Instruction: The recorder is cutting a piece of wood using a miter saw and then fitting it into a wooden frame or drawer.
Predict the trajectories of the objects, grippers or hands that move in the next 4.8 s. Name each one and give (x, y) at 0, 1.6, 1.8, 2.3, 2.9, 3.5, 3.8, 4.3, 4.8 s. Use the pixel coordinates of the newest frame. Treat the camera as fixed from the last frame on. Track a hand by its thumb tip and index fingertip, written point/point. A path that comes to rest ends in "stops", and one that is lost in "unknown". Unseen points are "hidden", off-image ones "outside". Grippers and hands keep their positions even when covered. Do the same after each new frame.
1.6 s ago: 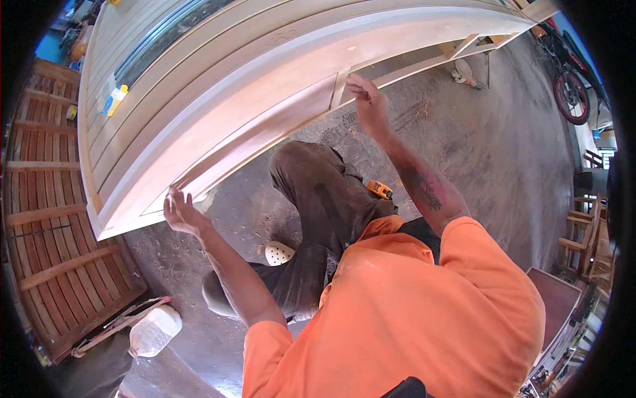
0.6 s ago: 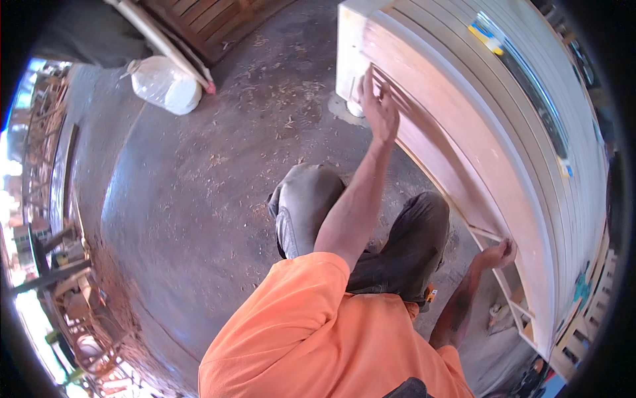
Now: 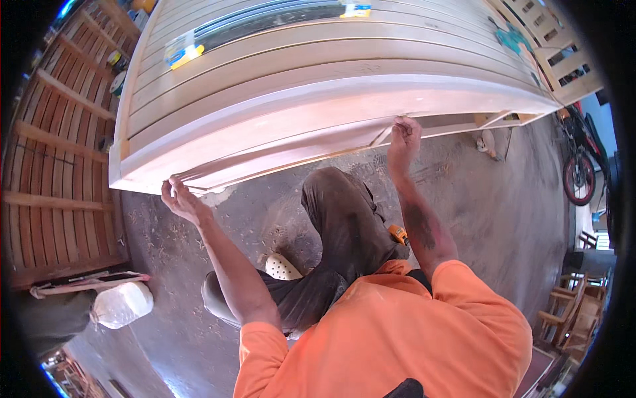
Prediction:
rectangular wooden panel: (283, 157) (287, 176) (287, 179) (285, 177) (289, 191) (283, 200) (291, 191) (280, 205) (280, 191)
left hand: (171, 180)/(166, 181) (183, 202)/(181, 199) (186, 212)/(186, 209) (195, 206)/(197, 203) (201, 223)/(203, 218) (197, 236)/(196, 233) (202, 215)/(203, 211) (197, 246)/(197, 243) (195, 219)/(197, 220)
right hand: (398, 127)/(402, 121) (398, 166)/(400, 153) (397, 167)/(397, 156) (390, 173)/(387, 161) (413, 179)/(412, 172) (403, 182)/(401, 174) (413, 191)/(413, 183) (399, 178)/(397, 169) (402, 187)/(400, 177)

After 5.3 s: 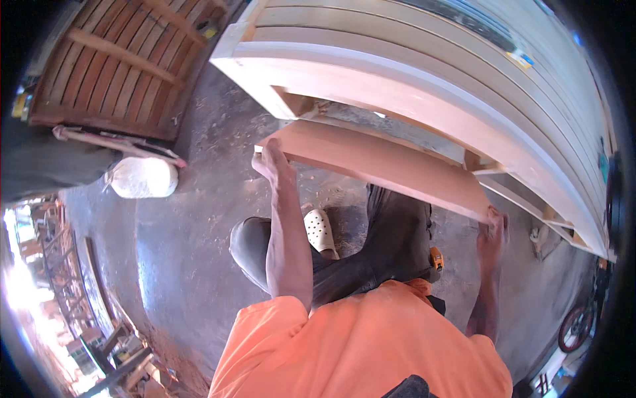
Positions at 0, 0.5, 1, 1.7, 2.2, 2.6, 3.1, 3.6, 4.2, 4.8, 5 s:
rectangular wooden panel: (378, 164) (388, 143) (389, 133) (395, 128) (386, 113) (392, 113) (398, 135) (405, 135) (394, 134) (387, 126) (388, 125)
small dark pencil: hidden hidden hidden hidden hidden hidden hidden (494, 164) (484, 160) (503, 192) (500, 185)
left hand: (272, 142)/(271, 140) (278, 109)/(280, 112) (279, 89)/(285, 96) (319, 105)/(327, 105) (334, 97)/(335, 112) (330, 96)/(327, 114) (293, 93)/(267, 94) (289, 90)/(262, 89) (285, 87)/(261, 88) (285, 88)/(261, 88) (291, 92)/(272, 91)
right hand: (482, 218)/(488, 213) (480, 184)/(489, 179) (483, 170)/(495, 164) (496, 166)/(503, 167) (509, 160)/(512, 156) (504, 164)/(507, 157) (495, 167)/(495, 165) (492, 162)/(491, 162) (481, 156)/(484, 155) (501, 184)/(503, 183) (498, 180)/(499, 176)

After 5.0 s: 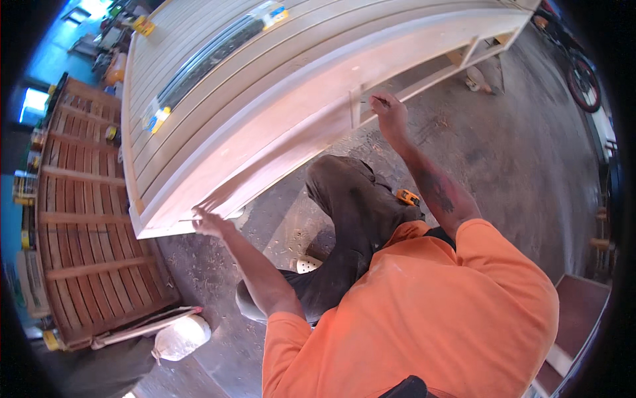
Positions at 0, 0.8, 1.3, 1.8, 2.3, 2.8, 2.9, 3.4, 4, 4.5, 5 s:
rectangular wooden panel: (276, 159) (262, 166) (263, 164) (265, 167) (260, 193) (225, 245) (184, 290) hidden hidden hidden hidden
small dark pencil: (382, 100) hidden hidden hidden hidden (231, 188) (177, 232) hidden hidden hidden hidden
left hand: (198, 207)/(190, 216) (217, 183)/(199, 201) (201, 208)/(190, 217) (207, 222)/(195, 220) (210, 228)/(203, 225) (217, 305)/(227, 313) (227, 349)/(242, 338) unknown
right hand: (374, 99)/(374, 95) (361, 95)/(362, 85) (365, 96)/(365, 87) (369, 95)/(367, 86) (277, 183)/(253, 170) (244, 220)/(242, 203) (198, 273)/(194, 254) unknown

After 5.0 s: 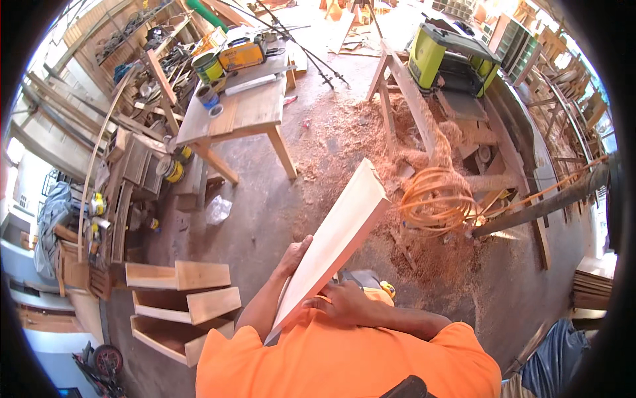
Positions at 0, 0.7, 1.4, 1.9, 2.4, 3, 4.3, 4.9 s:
rectangular wooden panel: (333, 244) (371, 80) (375, 20) (367, 11) (353, 6) outside outside outside
left hand: (311, 237)/(318, 252) (341, 85)/(345, 100) (347, 12)/(337, 17) (338, 2)/outside (331, 3)/outside outside outside outside
right hand: (307, 306)/(311, 296) (352, 79)/(353, 85) (367, 29)/(367, 30) (361, 22)/(363, 22) (359, 7)/(354, 8) outside outside outside

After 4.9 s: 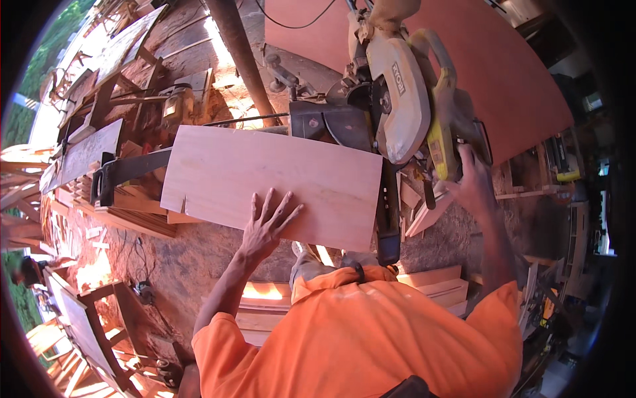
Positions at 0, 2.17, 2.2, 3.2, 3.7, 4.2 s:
rectangular wooden panel: (276, 184) (288, 160) (287, 161) (287, 165) stops
Ryobi miter saw head: (409, 99) (444, 201) (445, 201) (434, 205) (432, 203) (430, 195)
left hand: (276, 230)/(300, 206) (297, 206)/(318, 173) (298, 207)/(318, 173) (293, 207)/(313, 175) (294, 207)/(312, 176) (299, 209)/(316, 176)
right hand: (451, 175)/(462, 143) (479, 316)/(508, 271) (479, 318)/(508, 272) (456, 318)/(485, 279) (452, 301)/(474, 273) (450, 292)/(470, 267)

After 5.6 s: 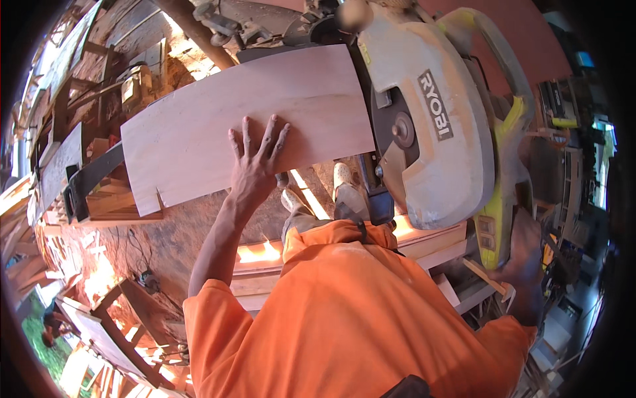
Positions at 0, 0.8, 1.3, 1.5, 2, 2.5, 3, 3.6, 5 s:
rectangular wooden panel: (248, 121) (248, 124) (245, 130) (245, 128) stops
Ryobi miter saw head: (439, 124) (437, 128) (442, 129) (440, 126) (430, 85) (424, 61) (439, 105) (437, 111) (430, 72)
right hand: (486, 252)/(502, 219) (463, 264)/(490, 215) (457, 254)/(479, 210) (455, 249)/(477, 207) (456, 221)/(478, 179) (484, 181)/(490, 158) (485, 236)/(491, 201) (455, 251)/(477, 201) (489, 194)/(495, 166)

